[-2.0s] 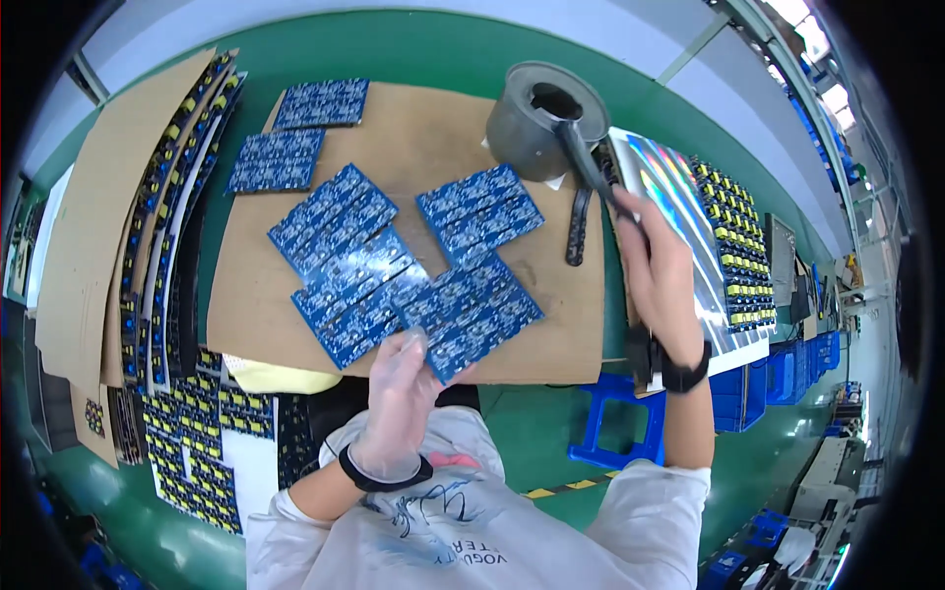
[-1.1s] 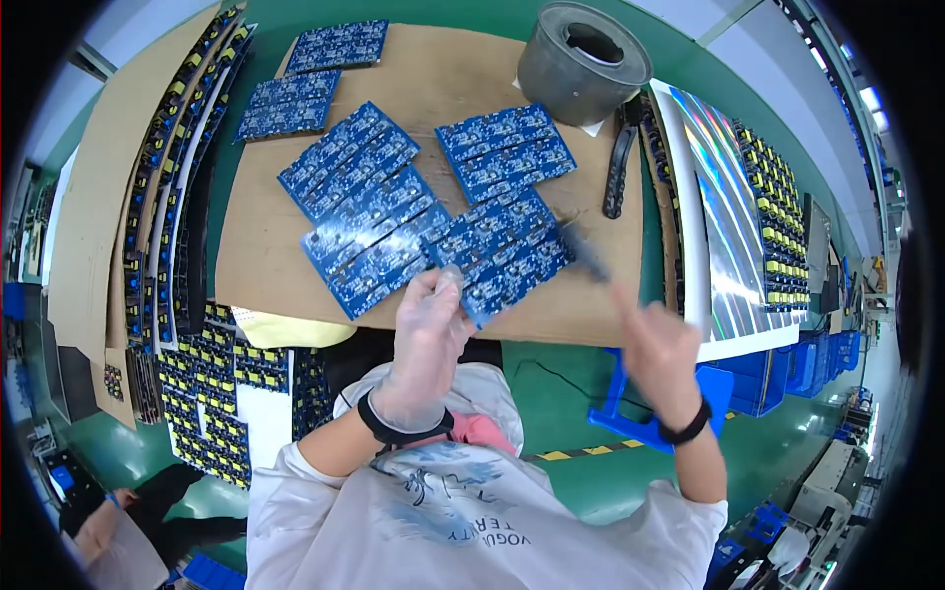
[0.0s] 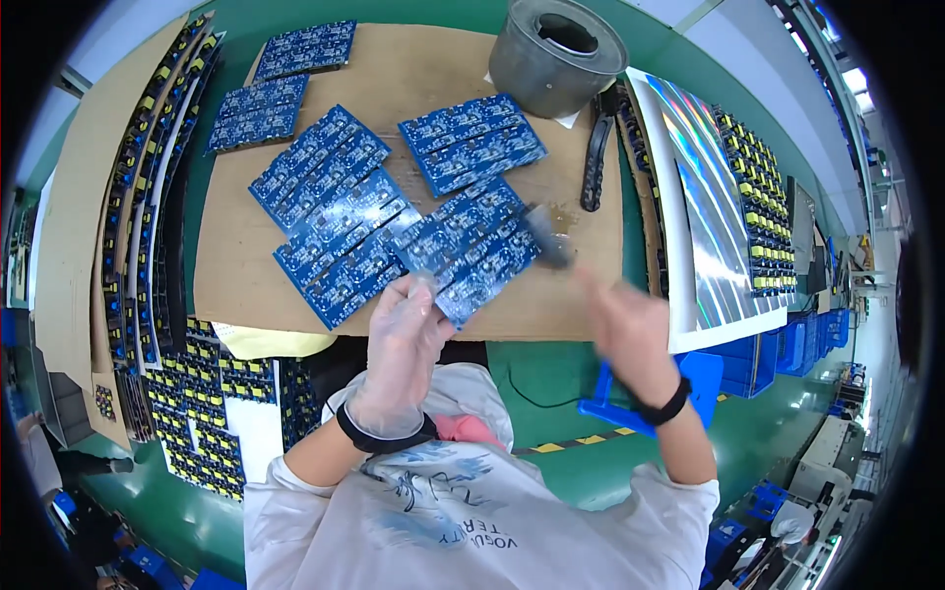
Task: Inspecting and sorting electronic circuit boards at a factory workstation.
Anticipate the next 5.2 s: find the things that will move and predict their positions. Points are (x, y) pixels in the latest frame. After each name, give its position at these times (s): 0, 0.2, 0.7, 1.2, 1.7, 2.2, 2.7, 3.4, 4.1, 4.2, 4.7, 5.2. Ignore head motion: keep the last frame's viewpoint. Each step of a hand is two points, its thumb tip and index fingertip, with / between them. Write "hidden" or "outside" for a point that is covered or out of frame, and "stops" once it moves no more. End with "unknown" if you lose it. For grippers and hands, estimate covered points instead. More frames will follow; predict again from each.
black cleaning brush: (573, 265) (519, 323) (474, 303) (577, 213) (571, 238) stops
blue circuit board panel with yellow transformers: (465, 249) (474, 249) (480, 256) (453, 290) (255, 313) (234, 297) (251, 298) (255, 264) (323, 314) (314, 297) (194, 330) (174, 315)
left hand: (423, 289)/(430, 279) (423, 276)/(436, 262) (443, 300)/(442, 278) (390, 333)/(389, 296) (196, 416)/(197, 354) (145, 372)/(155, 318) (171, 372)/(179, 334) (201, 349)/(185, 315) (279, 396)/(217, 357) (267, 364)/(159, 330) (182, 371)/(160, 301) (133, 418)/(122, 319)
right hand: (588, 332)/(556, 301) (592, 318)/(564, 287) (553, 280)/(526, 253) (575, 264)/(563, 221) (385, 265)/(368, 218) (359, 257)/(319, 224) (402, 253)/(346, 223) (388, 253)/(368, 206) (420, 222)/(337, 218) (445, 215)/(358, 201) (416, 409)/(391, 174) (659, 443)/(475, 263)

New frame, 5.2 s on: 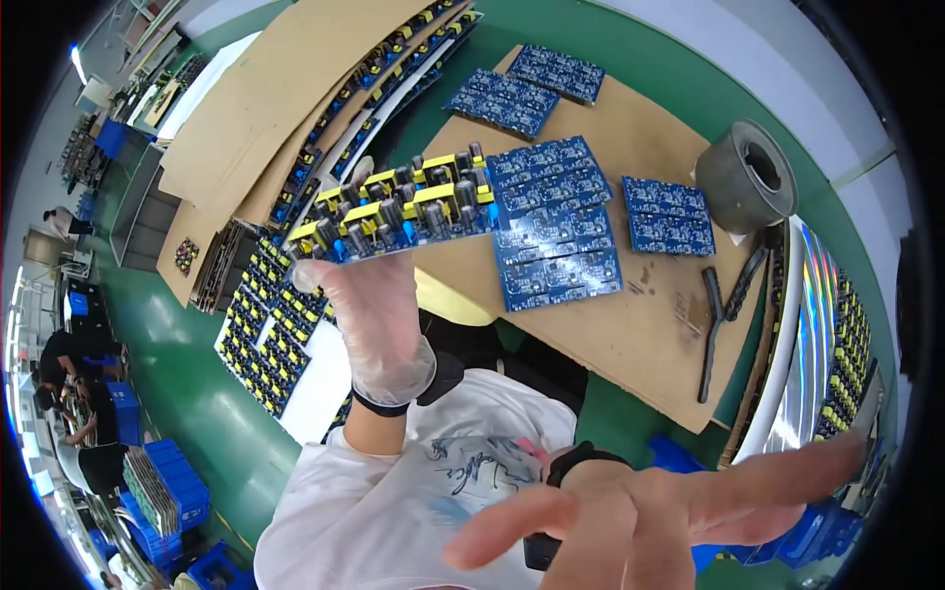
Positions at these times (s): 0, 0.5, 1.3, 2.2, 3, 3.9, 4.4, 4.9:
blue circuit board panel with yellow transformers: (396, 214) (432, 220) (529, 259) (503, 283) (513, 294) (467, 351) (551, 300) (510, 255)
left hand: (292, 271)/(323, 185) (319, 276)/(354, 188) (506, 326)/(421, 189) (388, 315)/(411, 212) (452, 371)/(391, 205) (437, 359)/(467, 230) (407, 299)/(430, 208) (395, 257)/(443, 243)
right hand: (768, 463)/(749, 298) (725, 318)/(670, 215) (659, 305)/(609, 216) (586, 384)/(614, 219) (634, 323)/(595, 215) (503, 365)/(516, 271) (572, 335)/(594, 297) (608, 271)/(588, 244)

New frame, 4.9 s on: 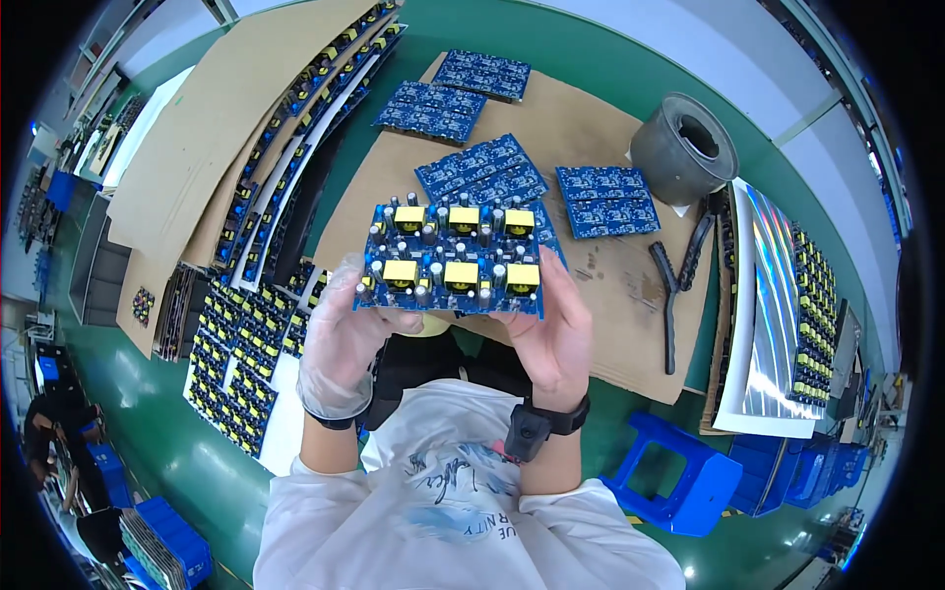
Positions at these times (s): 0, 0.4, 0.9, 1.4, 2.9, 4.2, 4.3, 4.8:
blue circuit board panel with yellow transformers: (450, 261) (443, 264) (453, 266) (451, 267) (284, 388) (292, 393) (293, 393) (300, 369)
blue circuit board panel with yellow transformers: (543, 236) (543, 236) (543, 236) (543, 236) (543, 236) (545, 238) (532, 237) (493, 270)
left hand: (338, 279)/(384, 260) (336, 277)/(384, 246) (365, 292)/(409, 242) (356, 293)/(395, 251) (328, 405)/(265, 369) (340, 403)/(299, 393) (338, 402)/(299, 394) (309, 392)/(291, 367)
right hand: (551, 262)/(527, 239) (544, 267)/(518, 245) (558, 259)/(528, 239) (558, 262)/(523, 242) (366, 341)/(352, 321) (570, 242)/(584, 221) (557, 242)/(567, 222) (529, 277)/(543, 260)

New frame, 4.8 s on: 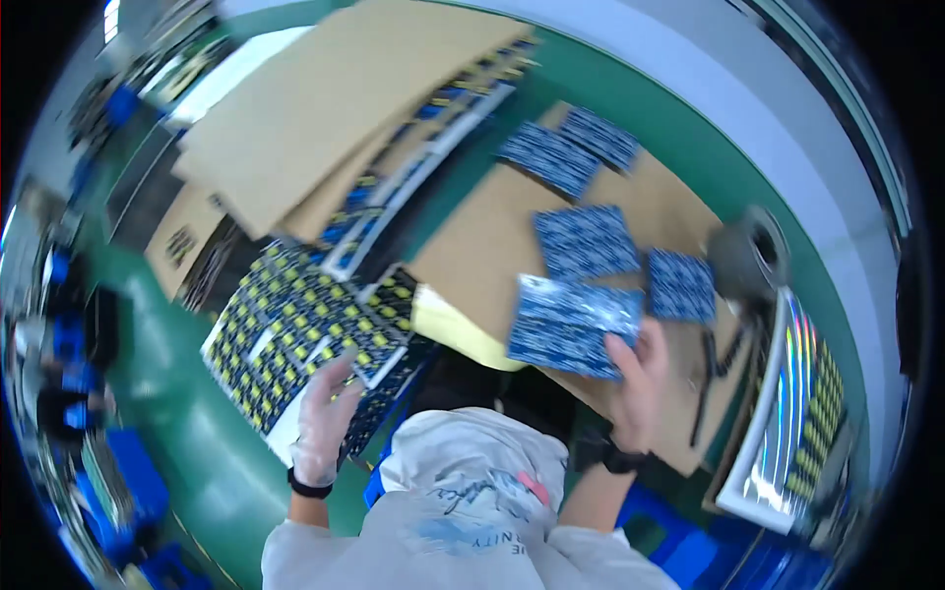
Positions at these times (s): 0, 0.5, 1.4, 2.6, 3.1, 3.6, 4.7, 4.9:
black cleaning brush: (706, 382) (706, 382) (706, 382) (802, 264) (780, 294) (644, 372) (606, 369) (679, 361)
blue circuit board panel with yellow transformers: (576, 326) (631, 358) (581, 339) (579, 347) (601, 343) (613, 339) stops
left hand: (365, 389)/(351, 359) (524, 346)/(536, 304) (509, 331)/(517, 295) (507, 324)/(528, 312) (528, 337)/(542, 321) (557, 343)/(568, 328) stops
right hand: (614, 343)/(627, 331) (664, 381)/(653, 370) (673, 382)/(686, 370) (806, 290)/(806, 290) (779, 317)/(786, 308) (660, 403)/(656, 370) (647, 392)/(637, 365) (673, 390)/(669, 367)

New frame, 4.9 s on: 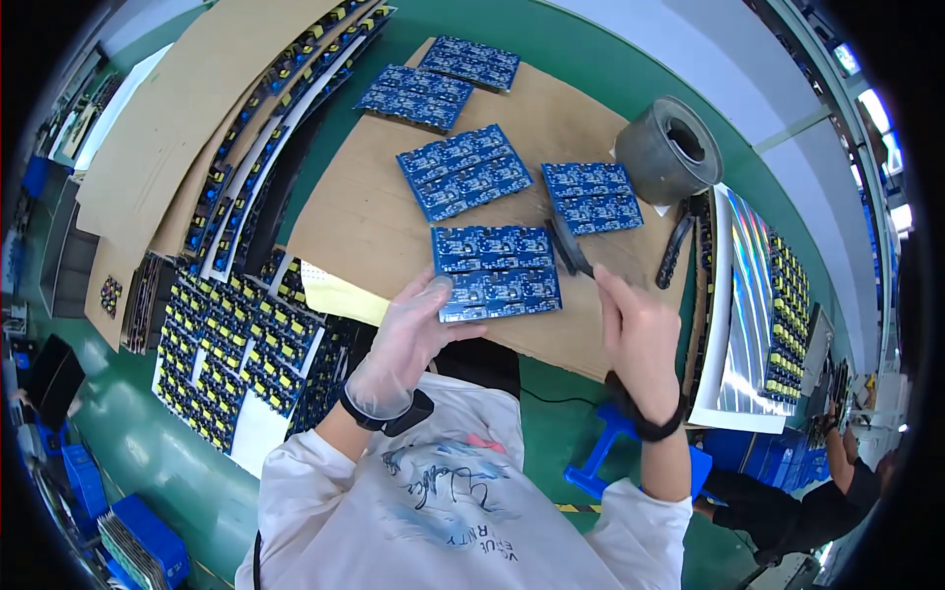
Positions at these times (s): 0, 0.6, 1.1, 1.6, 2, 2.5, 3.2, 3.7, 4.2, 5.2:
black cleaning brush: (594, 273) (595, 295) (666, 309) (616, 315) stops
blue circuit board panel with yellow transformers: (496, 271) (497, 272) (496, 271) (390, 309) (329, 359) (355, 377) (337, 236) (338, 270) (359, 274) (362, 263)
left hand: (441, 283)/(457, 264) (424, 270)/(456, 261) (448, 287)/(464, 263) (318, 306)/(358, 279) (264, 313)/(313, 280) (276, 272)/(347, 289) (242, 306)/(284, 251) (228, 317)/(259, 269) (240, 324)/(274, 278) (254, 309)/(282, 278)
right hand: (597, 306)/(584, 282) (593, 342)/(579, 314) (658, 342)/(662, 315) (578, 332)/(573, 303) (375, 278)/(359, 266) (403, 305)/(390, 314) (482, 244)/(442, 216) (471, 284)/(442, 262) (494, 281)/(467, 260) (498, 276)/(466, 259)

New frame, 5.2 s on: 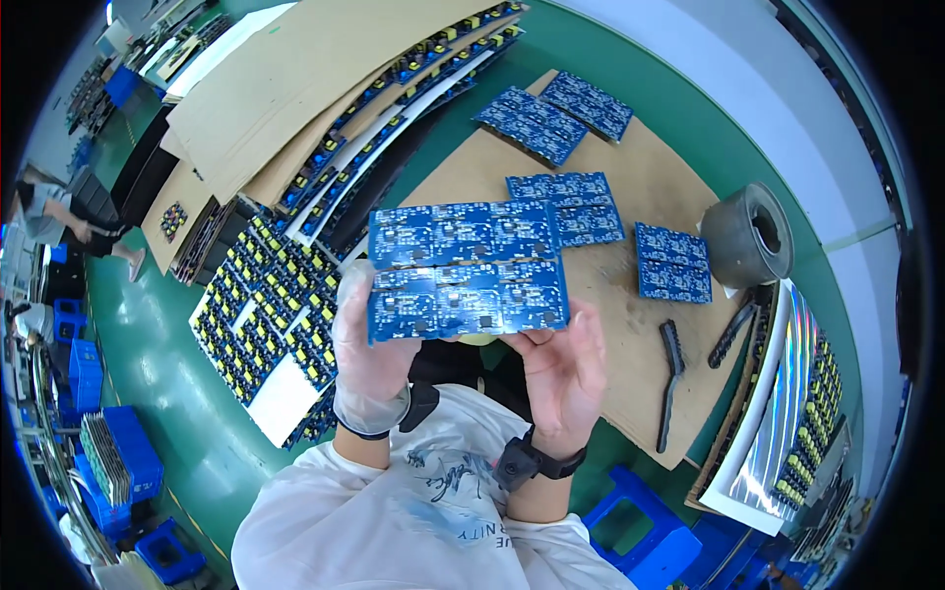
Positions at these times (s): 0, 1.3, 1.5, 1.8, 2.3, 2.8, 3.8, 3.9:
black cleaning brush: (672, 382) (691, 410) (678, 400) (575, 390) (651, 375) (691, 386) stops
blue circuit board panel with yellow transformers: (468, 271) (551, 295) (550, 294) (549, 297) (548, 294) (549, 297) (574, 313) (568, 308)
left hand: (348, 282)/(384, 261) (507, 305)/(521, 276) (509, 305)/(521, 277) (508, 303)/(520, 276) (509, 302)/(520, 276) (501, 300)/(516, 280) (495, 319)/(480, 220) (485, 312)/(484, 224)
right hand: (586, 320)/(561, 296) (689, 421)/(701, 412) (673, 415)/(682, 397) (606, 422)/(590, 389) (652, 410)/(650, 372) (697, 402)/(718, 383) (633, 374)/(650, 291) (621, 374)/(646, 289)

